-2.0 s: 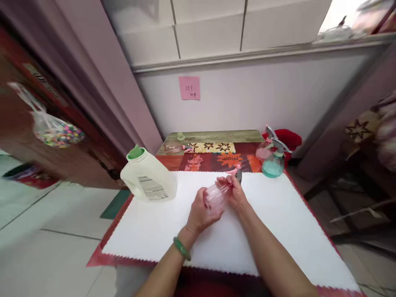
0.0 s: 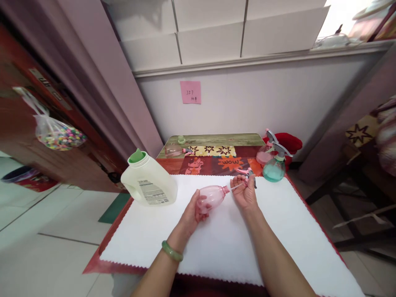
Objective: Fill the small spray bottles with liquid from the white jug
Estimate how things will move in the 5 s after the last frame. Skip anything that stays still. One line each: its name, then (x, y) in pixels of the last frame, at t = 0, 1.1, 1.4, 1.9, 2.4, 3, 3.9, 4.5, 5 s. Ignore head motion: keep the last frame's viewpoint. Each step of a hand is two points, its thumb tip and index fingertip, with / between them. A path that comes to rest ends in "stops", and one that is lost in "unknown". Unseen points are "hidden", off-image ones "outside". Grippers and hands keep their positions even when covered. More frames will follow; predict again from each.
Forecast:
pink translucent spray bottle body: (212, 196) (207, 179) (210, 187) (208, 185) (211, 186) stops
grey and pink spray head with tube: (249, 177) (235, 177) (234, 177) (240, 176) (245, 184) stops
left hand: (198, 190)/(206, 198) (215, 191)/(200, 176) (215, 197)/(203, 182) (215, 194)/(201, 180) (216, 197)/(203, 181) (212, 205)/(199, 183) unknown
right hand: (252, 173)/(245, 179) (231, 179)/(233, 185) (228, 180)/(232, 184) (235, 181)/(239, 182) (244, 192)/(247, 187) (212, 197)/(225, 182) (170, 244)/(170, 215) (155, 265)/(147, 230) (191, 211)/(212, 189)

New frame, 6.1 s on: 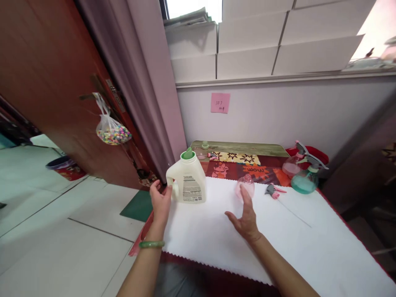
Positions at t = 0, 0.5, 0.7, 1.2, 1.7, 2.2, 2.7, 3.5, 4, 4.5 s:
white jug with green spout: (188, 181) (187, 179) (194, 178) (197, 182) (198, 179) (202, 175) (203, 172) (211, 172) stops
left hand: (171, 185)/(161, 181) (174, 180)/(172, 179) (177, 176)/(176, 176) (178, 179)/(166, 171) (177, 190)/(181, 183) (180, 184)/(176, 177) (179, 183)/(175, 176) (191, 180)/(183, 171) (191, 178)/(182, 169) (190, 177)/(179, 166)
right hand: (226, 210)/(243, 190) (200, 198)/(212, 181) (199, 197)/(210, 178) (207, 192)/(209, 183) (213, 188)/(211, 179) (223, 180)/(221, 174) (234, 177)/(227, 177) (233, 180)/(229, 176) stops

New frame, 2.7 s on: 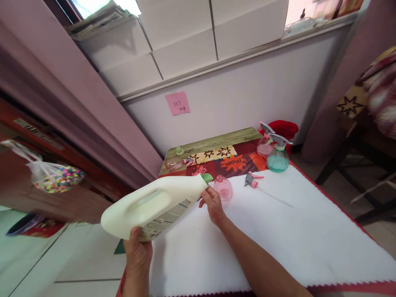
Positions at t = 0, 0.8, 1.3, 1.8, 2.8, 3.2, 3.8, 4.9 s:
white jug with green spout: (155, 207) (164, 203) (164, 201) (163, 200) stops
left hand: (139, 223)/(137, 213) (148, 217)/(142, 206) (148, 214)/(140, 204) (147, 213)/(136, 202) stops
right hand: (201, 191)/(197, 191) (202, 194)/(201, 187) stops

